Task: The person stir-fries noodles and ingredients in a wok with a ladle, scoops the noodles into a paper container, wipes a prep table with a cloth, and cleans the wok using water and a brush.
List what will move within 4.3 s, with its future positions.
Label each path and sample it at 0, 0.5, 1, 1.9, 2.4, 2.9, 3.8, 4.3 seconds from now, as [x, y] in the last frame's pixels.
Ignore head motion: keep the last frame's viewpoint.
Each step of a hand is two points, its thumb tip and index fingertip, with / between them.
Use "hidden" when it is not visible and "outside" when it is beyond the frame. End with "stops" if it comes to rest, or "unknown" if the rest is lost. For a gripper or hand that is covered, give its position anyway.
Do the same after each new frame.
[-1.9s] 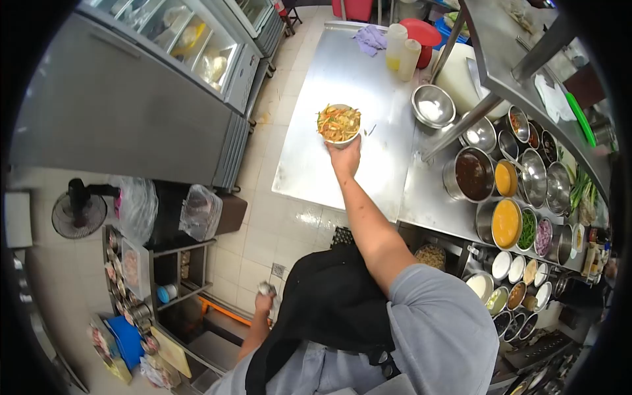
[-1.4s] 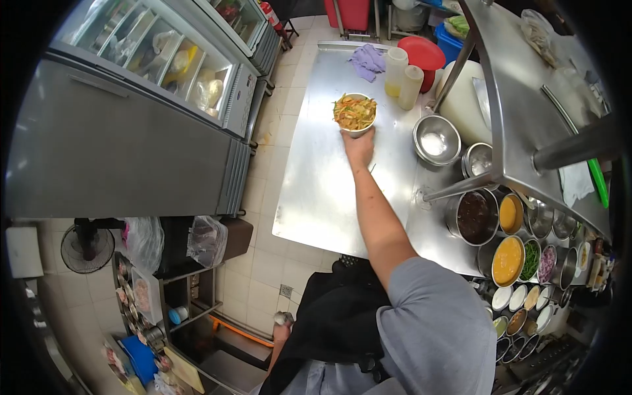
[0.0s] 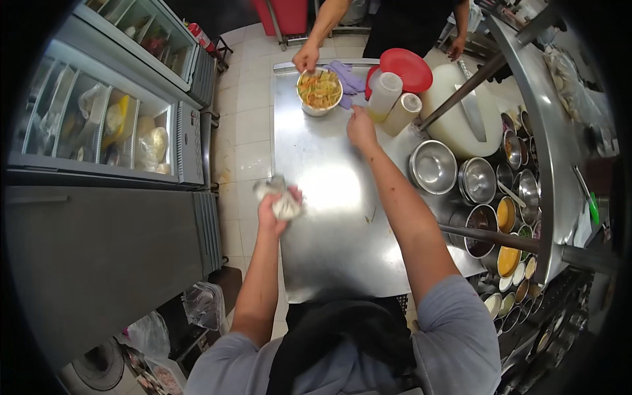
white cloth: [280, 199] [247, 286] [255, 324] [241, 366] [216, 336] [215, 354] [365, 371] outside
purple cloth: [346, 82] [334, 79] [363, 168] [396, 219] [256, 251] [233, 233] [365, 177] [365, 177]
left hand: [278, 194]/[287, 185] [246, 284]/[254, 276] [253, 323]/[256, 315] [237, 361]/[240, 359] [215, 333]/[218, 332] [218, 352]/[220, 351] [360, 374]/[370, 356] outside/[434, 390]
right hand: [354, 116]/[352, 107] [320, 84]/[324, 71] [361, 185]/[352, 175] [393, 238]/[396, 227] [266, 274]/[260, 265] [240, 241]/[236, 235] [356, 387]/[371, 376] outside/[437, 394]

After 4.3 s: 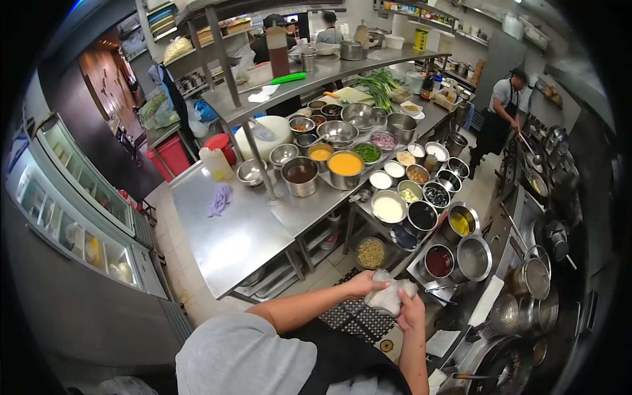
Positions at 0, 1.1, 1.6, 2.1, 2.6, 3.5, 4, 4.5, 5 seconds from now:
white cloth: [389, 294] [465, 309] [478, 303] [472, 290] [473, 286] [493, 302] [496, 295] [488, 300] [483, 305]
long metal ladle: [484, 376] [498, 376] [504, 387] [546, 350] [547, 342] [550, 309] [553, 338] [552, 316] [554, 309]
left hand: [388, 285]/[390, 283] [468, 313]/[466, 314] [483, 306]/[479, 308] [477, 293]/[475, 295] [478, 288]/[476, 291] [497, 305]/[494, 307] [499, 299]/[497, 298] [491, 304]/[491, 304] [487, 308]/[484, 314]
right hand: [399, 291]/[400, 284] [470, 378]/[466, 384] [479, 387]/[471, 390] [533, 357]/[527, 361] [538, 350]/[535, 352] [548, 314]/[545, 313] [549, 344]/[545, 347] [542, 323]/[538, 326] [553, 308]/[551, 310]

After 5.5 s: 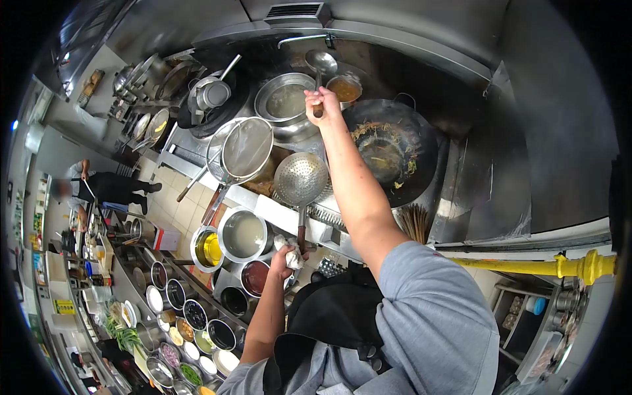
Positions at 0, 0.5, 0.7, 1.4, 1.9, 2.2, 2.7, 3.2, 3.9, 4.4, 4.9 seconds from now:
white cloth: [289, 254] [281, 294] [282, 307] [273, 299] [278, 305] [279, 307] [278, 311] [284, 336] [275, 314] [263, 304] [266, 291]
long metal ladle: [319, 79] [292, 101] [284, 110] [339, 101] [409, 177] [429, 181] [310, 103] [288, 107] [334, 80] [316, 145] [298, 181]
left hand: [292, 247]/[300, 244] [278, 287]/[287, 284] [279, 301]/[286, 298] [274, 295]/[279, 293] [278, 298]/[282, 297] [280, 303]/[284, 300] [278, 305]/[280, 301] [280, 330]/[285, 330] [274, 309]/[278, 306] [264, 300]/[269, 297] [267, 285]/[269, 284]
right hand: [318, 86]/[309, 91] [286, 120]/[287, 122] [277, 120]/[279, 121] [335, 122]/[334, 134] [403, 213]/[401, 221] [420, 254]/[429, 252] [308, 146]/[315, 146] [276, 113]/[279, 113] [338, 90]/[329, 93] [312, 202]/[317, 200] [291, 230]/[300, 221]

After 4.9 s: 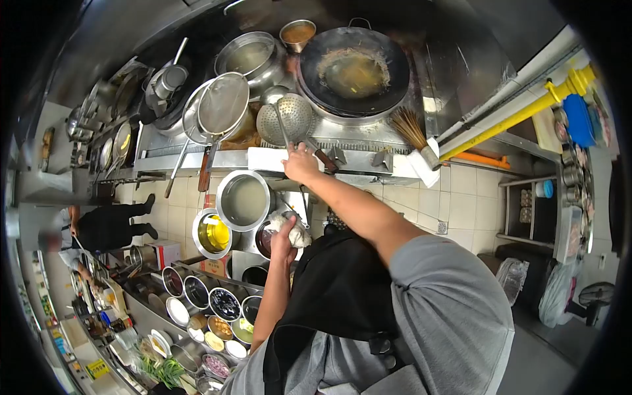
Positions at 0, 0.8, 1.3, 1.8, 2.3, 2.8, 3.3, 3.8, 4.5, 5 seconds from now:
white cloth: [291, 230] [344, 134] [345, 118] [343, 116] [340, 119] [340, 119] [346, 116] [347, 117] [349, 120] [347, 115]
bamboo wok brush: [414, 135] [412, 85] [363, 84] [331, 80] [334, 53] [321, 73] [341, 68] [356, 74] [387, 39] [367, 71]
left hand: [291, 222]/[292, 221] [339, 125]/[346, 126] [344, 107]/[352, 111] [346, 107]/[341, 119] [345, 116]/[336, 126] [348, 116]/[344, 126] [348, 110]/[339, 122] [349, 111]/[351, 124] [346, 110]/[353, 122] [347, 107]/[352, 116]
right hand: [295, 156]/[301, 145] [431, 109]/[432, 91] [384, 79]/[378, 71] [347, 70]/[347, 72] [331, 58]/[336, 60] [327, 70]/[332, 74] [337, 66]/[342, 66] [361, 67]/[364, 63] [395, 47]/[400, 49] [383, 60]/[383, 60]

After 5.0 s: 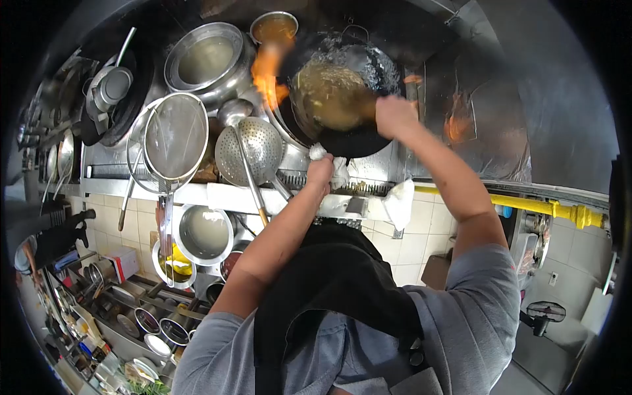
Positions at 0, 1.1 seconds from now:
white cloth: [328, 163] [313, 167]
bamboo wok brush: [357, 103] [391, 140]
left hand: [330, 154]/[334, 162] [317, 157]/[316, 162]
right hand: [389, 112]/[388, 107] [407, 162]/[410, 145]

